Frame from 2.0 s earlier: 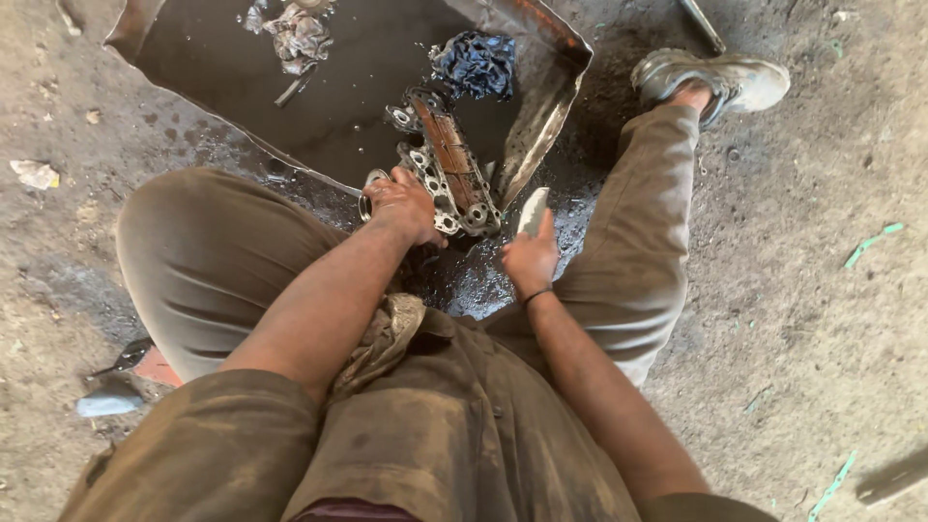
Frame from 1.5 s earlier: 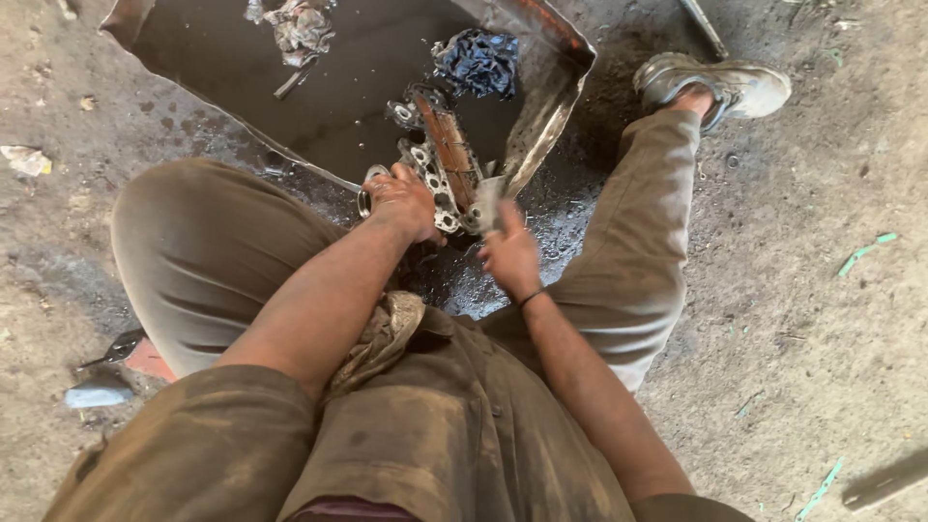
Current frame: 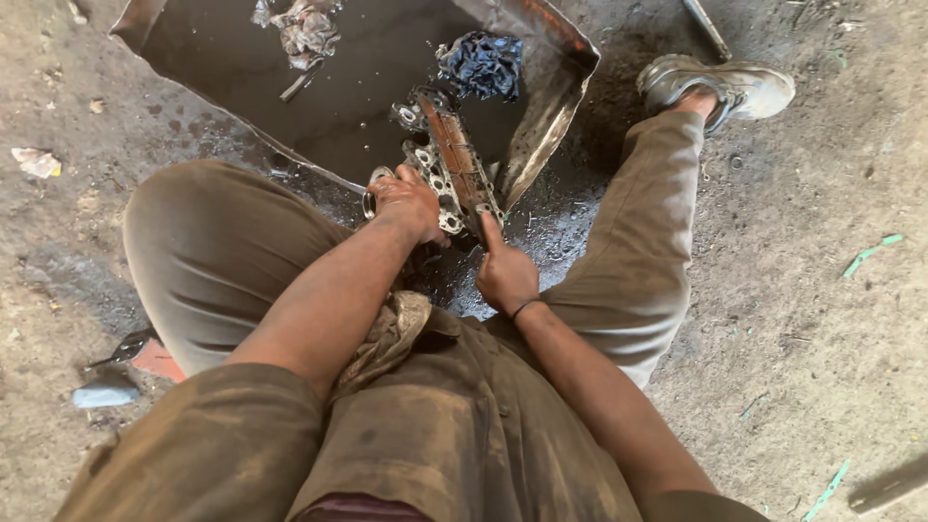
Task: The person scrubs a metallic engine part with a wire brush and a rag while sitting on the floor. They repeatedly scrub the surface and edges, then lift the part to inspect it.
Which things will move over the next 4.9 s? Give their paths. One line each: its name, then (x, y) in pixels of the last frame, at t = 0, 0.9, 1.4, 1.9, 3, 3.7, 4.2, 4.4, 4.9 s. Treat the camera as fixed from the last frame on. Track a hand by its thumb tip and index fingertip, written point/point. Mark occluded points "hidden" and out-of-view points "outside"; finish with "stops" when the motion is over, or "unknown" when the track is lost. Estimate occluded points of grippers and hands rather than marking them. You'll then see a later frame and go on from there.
flat metal scraper blade: (480, 226) (486, 215) (492, 212) (504, 211) (496, 207) (496, 216) (479, 222) (502, 229) (476, 216)
right hand: (488, 255)/(487, 205) (491, 242)/(499, 195) (496, 250)/(502, 199) (503, 260)/(513, 206) (499, 254)/(507, 201) (501, 256)/(510, 210) (481, 245)/(487, 210) (498, 248)/(500, 215) (488, 245)/(492, 213)

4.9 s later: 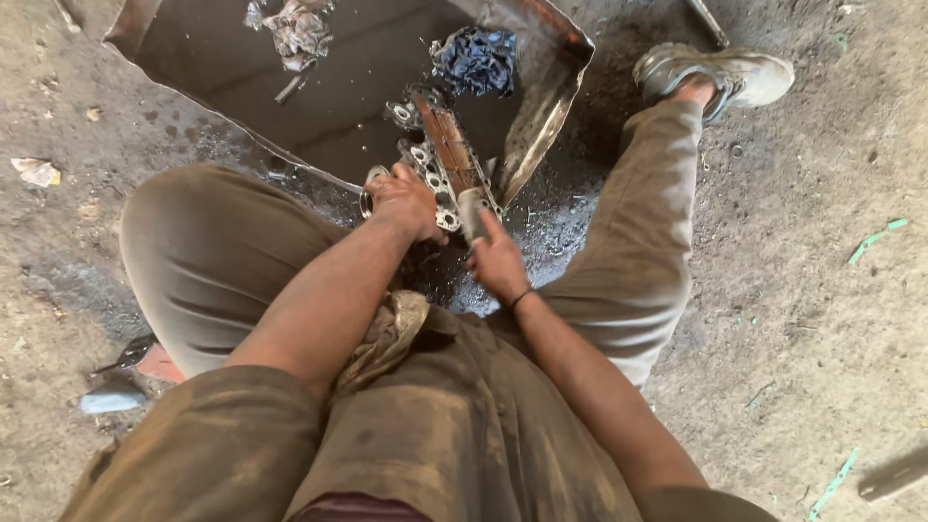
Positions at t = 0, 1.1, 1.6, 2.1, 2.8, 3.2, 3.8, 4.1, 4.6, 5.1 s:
flat metal scraper blade: (473, 216) (459, 224) (470, 226) (477, 217) (512, 205) (478, 224) (462, 230) (466, 231) (474, 222) (512, 221)
right hand: (486, 245)/(489, 213) (475, 255)/(473, 219) (483, 258)/(482, 223) (487, 242)/(493, 200) (504, 235)/(513, 203) (485, 250)/(497, 213) (480, 251)/(481, 218) (482, 250)/(480, 218) (478, 251)/(479, 220) (507, 245)/(510, 208)

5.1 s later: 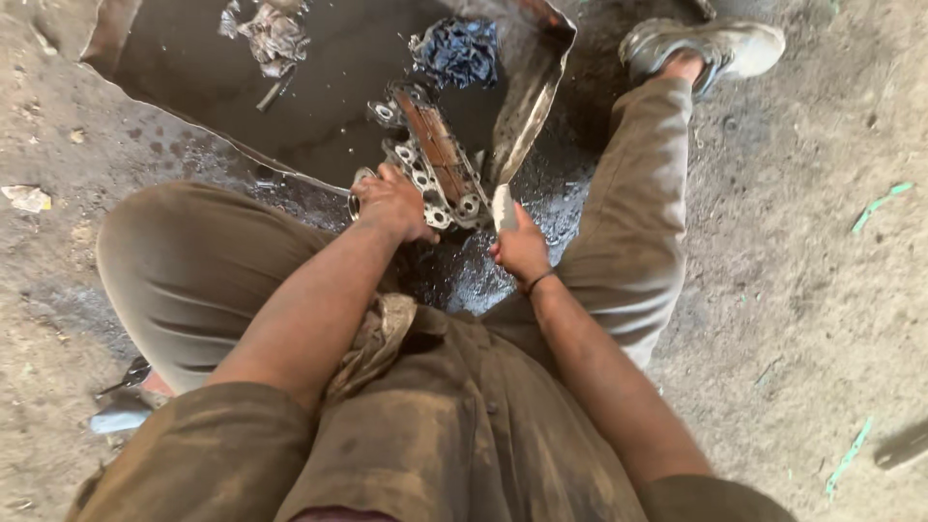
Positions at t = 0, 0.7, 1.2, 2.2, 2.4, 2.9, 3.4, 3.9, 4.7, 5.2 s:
flat metal scraper blade: (503, 212) (478, 215) (485, 223) (504, 215) (480, 220) (487, 207) (492, 218) (491, 216) stops

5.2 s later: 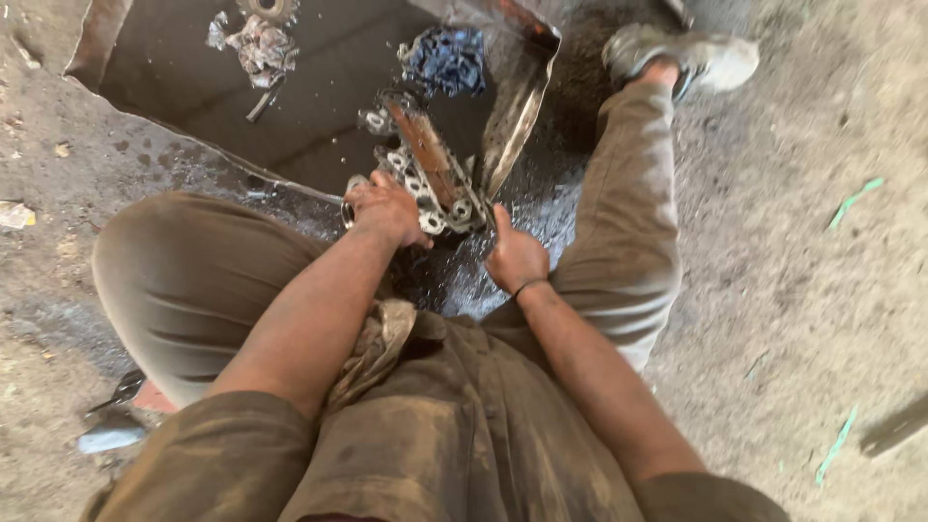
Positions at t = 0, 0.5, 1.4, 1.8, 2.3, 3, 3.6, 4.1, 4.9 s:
right hand: (501, 254)/(503, 205) (500, 254)/(498, 206) (504, 243)/(509, 202) (501, 254)/(502, 218) (497, 255)/(500, 229) (502, 237)/(508, 224) (500, 255)/(500, 238) stops

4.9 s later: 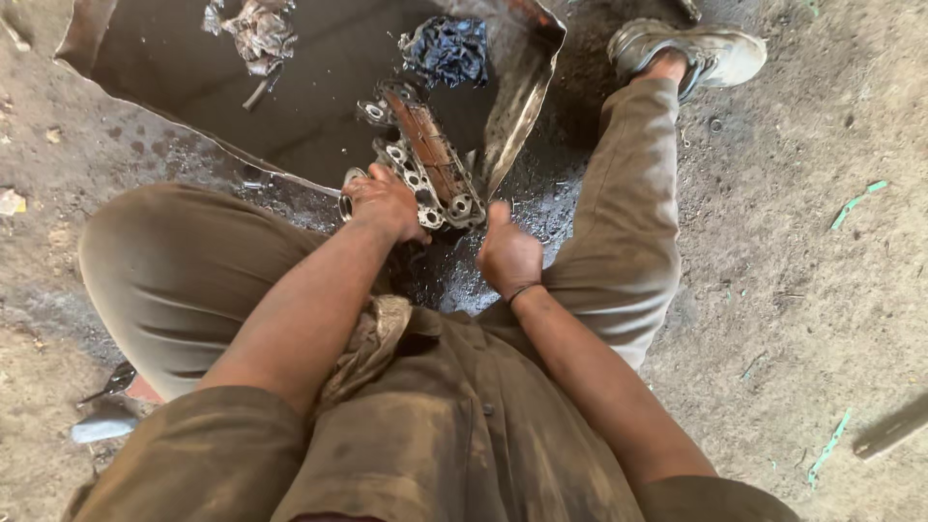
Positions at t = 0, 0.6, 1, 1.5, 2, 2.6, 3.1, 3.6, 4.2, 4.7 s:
right hand: (495, 230)/(500, 221) (495, 244)/(505, 221) (497, 222)/(503, 211) (494, 235)/(500, 219) (495, 244)/(503, 223) (491, 239)/(497, 223) (494, 245)/(501, 228) (490, 255)/(501, 234) (492, 241)/(499, 224) (493, 246)/(498, 230)

